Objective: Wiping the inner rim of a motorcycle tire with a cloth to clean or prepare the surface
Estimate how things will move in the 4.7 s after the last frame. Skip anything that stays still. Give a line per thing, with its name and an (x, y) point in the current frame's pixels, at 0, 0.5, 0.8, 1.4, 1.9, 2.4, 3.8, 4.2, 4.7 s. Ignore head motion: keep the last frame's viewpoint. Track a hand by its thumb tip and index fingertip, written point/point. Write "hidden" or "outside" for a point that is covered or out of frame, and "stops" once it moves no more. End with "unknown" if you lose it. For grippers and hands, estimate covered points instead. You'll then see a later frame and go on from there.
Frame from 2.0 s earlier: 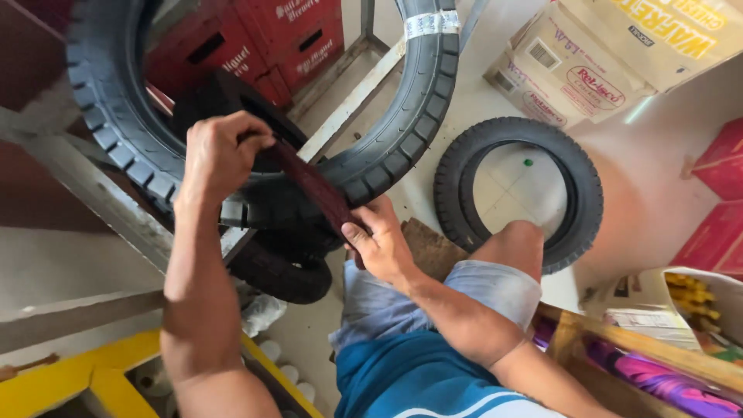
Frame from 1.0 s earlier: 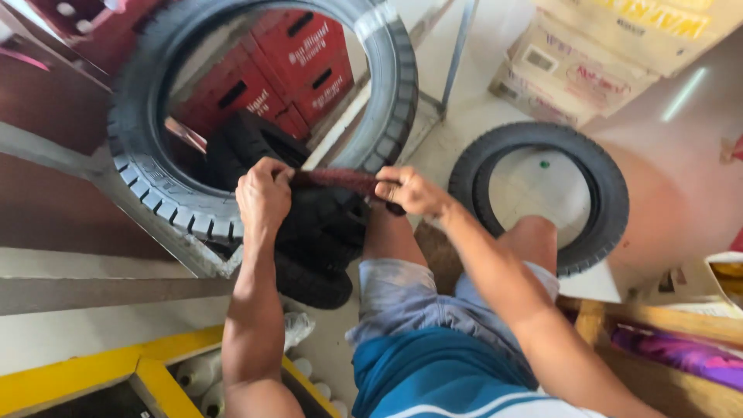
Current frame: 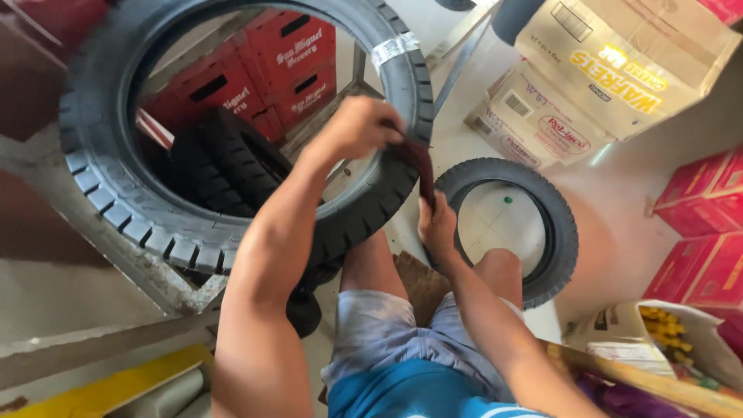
dark maroon cloth: (419, 161) (392, 122) (398, 123) (404, 128) (416, 173) (384, 129) (376, 205) (302, 244) (307, 229)
left hand: (398, 139)/(400, 132) (357, 82)/(357, 76) (364, 95)/(361, 84) (371, 93)/(370, 86) (394, 146)/(396, 139) (345, 87)/(344, 82) (342, 169)/(341, 153) (255, 214)/(243, 210) (260, 211)/(252, 210)
right hand: (425, 202)/(426, 199) (436, 168)/(438, 170) (427, 158)/(431, 155) (428, 176)/(433, 172) (422, 205)/(427, 202) (426, 179)/(429, 174) (406, 254)/(400, 240) (343, 279)/(344, 276) (339, 252)/(340, 245)

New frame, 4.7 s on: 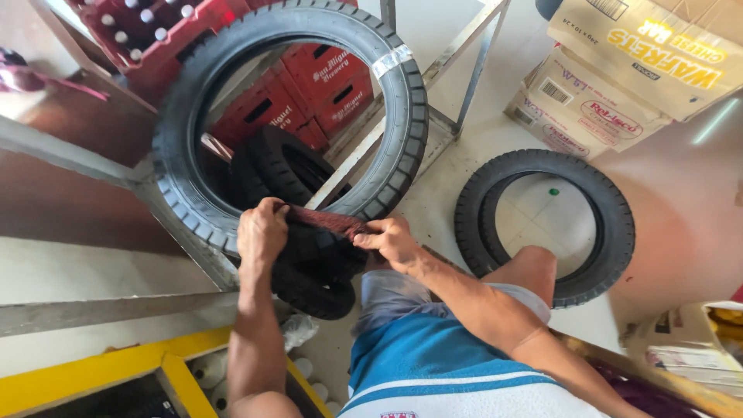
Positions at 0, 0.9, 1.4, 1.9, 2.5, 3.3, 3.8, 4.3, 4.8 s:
dark maroon cloth: (325, 221) (397, 121) (417, 155) (421, 157) (416, 152) (416, 170) (414, 168) (352, 206) (340, 206)
left hand: (288, 207)/(283, 207) (357, 84)/(360, 79) (386, 133)/(385, 129) (392, 136)/(392, 130) (391, 130)/(392, 124) (389, 151)/(392, 145) (387, 148)/(388, 143) (316, 182)/(312, 178) (302, 203)/(298, 201)
right hand: (349, 239)/(354, 234) (427, 167)/(433, 167) (428, 189)/(432, 193) (424, 200)/(431, 194) (440, 173)/(441, 166) (431, 199)/(433, 193) (427, 203)/(434, 203) (367, 232)/(374, 223) (366, 217)/(369, 223)

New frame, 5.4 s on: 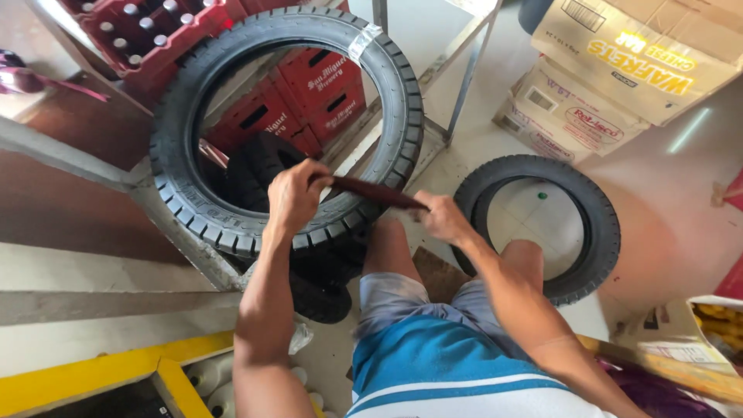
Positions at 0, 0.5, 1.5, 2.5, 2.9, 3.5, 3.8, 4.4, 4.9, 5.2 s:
dark maroon cloth: (374, 192) (401, 135) (412, 143) (423, 168) (414, 151) (326, 212) (326, 213) (378, 178) (415, 124) (426, 141)
left hand: (329, 176)/(325, 172) (367, 112)/(362, 109) (378, 125)/(377, 122) (400, 143)/(398, 138) (397, 122)/(395, 118) (281, 204)/(284, 200) (283, 201)/(282, 201) (334, 171)/(330, 168) (378, 105)/(372, 101) (405, 129)/(399, 124)
right hand: (413, 210)/(412, 209) (422, 159)/(426, 159) (429, 175)/(432, 171) (434, 195)/(433, 194) (445, 184)/(435, 188) (358, 227)/(367, 231) (354, 223)/(353, 228) (426, 193)/(408, 178) (438, 147)/(439, 146) (436, 170)/(438, 173)

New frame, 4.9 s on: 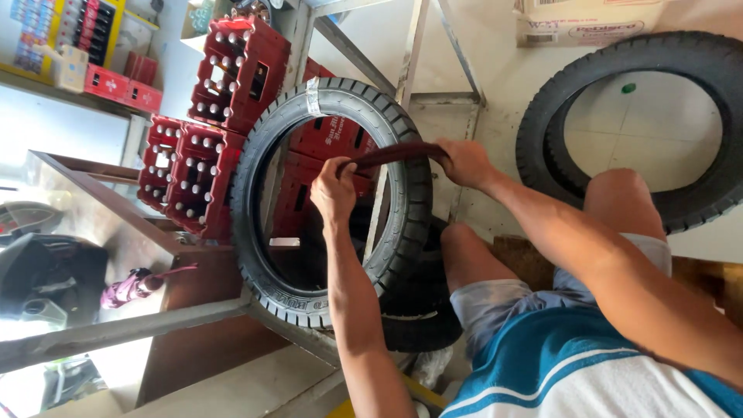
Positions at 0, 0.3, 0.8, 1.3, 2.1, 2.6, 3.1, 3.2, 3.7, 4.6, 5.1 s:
dark maroon cloth: (398, 152) (421, 156) (376, 161) (431, 171) (395, 166) (410, 166) (385, 166) (369, 172) (434, 181) (427, 195) (405, 186)
left hand: (354, 163)/(348, 162) (390, 165)/(384, 162) (326, 168)/(323, 167) (396, 169)/(391, 167) (350, 172)/(348, 166) (367, 170)/(364, 171) (338, 169)/(336, 169) (323, 171)/(321, 170) (390, 186)/(390, 182) (377, 203)/(379, 203) (350, 189)/(354, 189)
right hand: (436, 155)/(437, 152) (450, 171)/(456, 170) (426, 160)/(429, 156) (459, 187)/(467, 177) (432, 174)/(437, 169) (453, 173)/(453, 160) (426, 176)/(434, 174) (417, 182)/(430, 180) (467, 200)/(474, 193) (469, 210)/(474, 208) (460, 201)/(465, 196)

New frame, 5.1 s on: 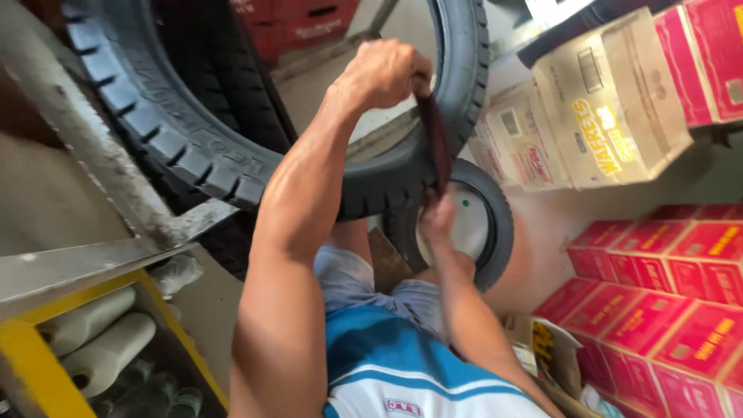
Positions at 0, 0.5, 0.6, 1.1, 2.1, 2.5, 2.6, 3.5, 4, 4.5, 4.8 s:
dark maroon cloth: (434, 137) (421, 168) (419, 199) (418, 142) (330, 177) (391, 166) (406, 167) (456, 139) (461, 107) (463, 109) (458, 141)
black motorcycle tire with silver tape band: (279, 52) (279, 52) (279, 52) (279, 52) (286, 20) (299, 22) (304, 27) (290, 27) stops
left hand: (421, 83)/(424, 89) (429, 134)/(420, 133) (439, 162)/(434, 159) (412, 81)/(411, 75) (285, 141)/(269, 137) (346, 141)/(331, 141) (375, 132)/(363, 128) (464, 118)/(458, 111) (451, 56)/(448, 49) (465, 78)/(460, 67) (460, 116)/(452, 108)
right hand: (432, 189)/(434, 188) (404, 215)/(407, 208) (395, 226)/(408, 218) (421, 203)/(419, 204) (359, 212)/(360, 203) (424, 192)/(420, 182) (433, 198)/(430, 189) (433, 176)/(432, 170) (462, 156)/(466, 148) (467, 138)/(467, 142) (447, 171)/(449, 164)

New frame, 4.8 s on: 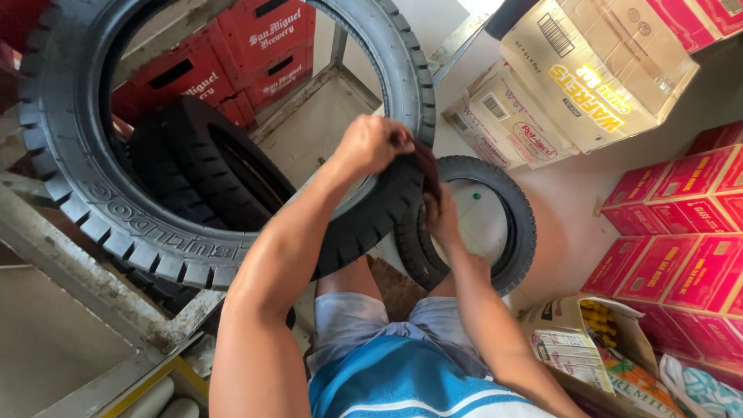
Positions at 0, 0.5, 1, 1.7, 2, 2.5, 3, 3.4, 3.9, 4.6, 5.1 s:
dark maroon cloth: (427, 166) (417, 140) (414, 145) (393, 184) (405, 203) (401, 150) (417, 182) (408, 147) (405, 205) (330, 239) (312, 234)
black motorcycle tire with silver tape band: (228, 104) (228, 104) (228, 104) (228, 104) (228, 104) (228, 104) (228, 104) (228, 104) (228, 104) (258, 108) (259, 100)
left hand: (416, 148)/(406, 142) (391, 113)/(390, 102) (380, 96)/(367, 97) (371, 158)/(373, 147) (395, 183)/(391, 174) (382, 121)/(379, 110) (406, 158)/(400, 151) (366, 93)/(362, 87) (390, 183)/(387, 175) (283, 212)/(275, 199) (259, 217)/(254, 212)
right hand: (429, 193)/(430, 185) (433, 173)/(436, 173) (440, 191)/(445, 189) (407, 221)/(409, 215) (397, 234)/(405, 231) (420, 193)/(424, 188) (408, 215)/(413, 216) (438, 193)/(446, 197) (402, 232)/(408, 226) (370, 267)/(374, 260) (351, 256)/(351, 260)

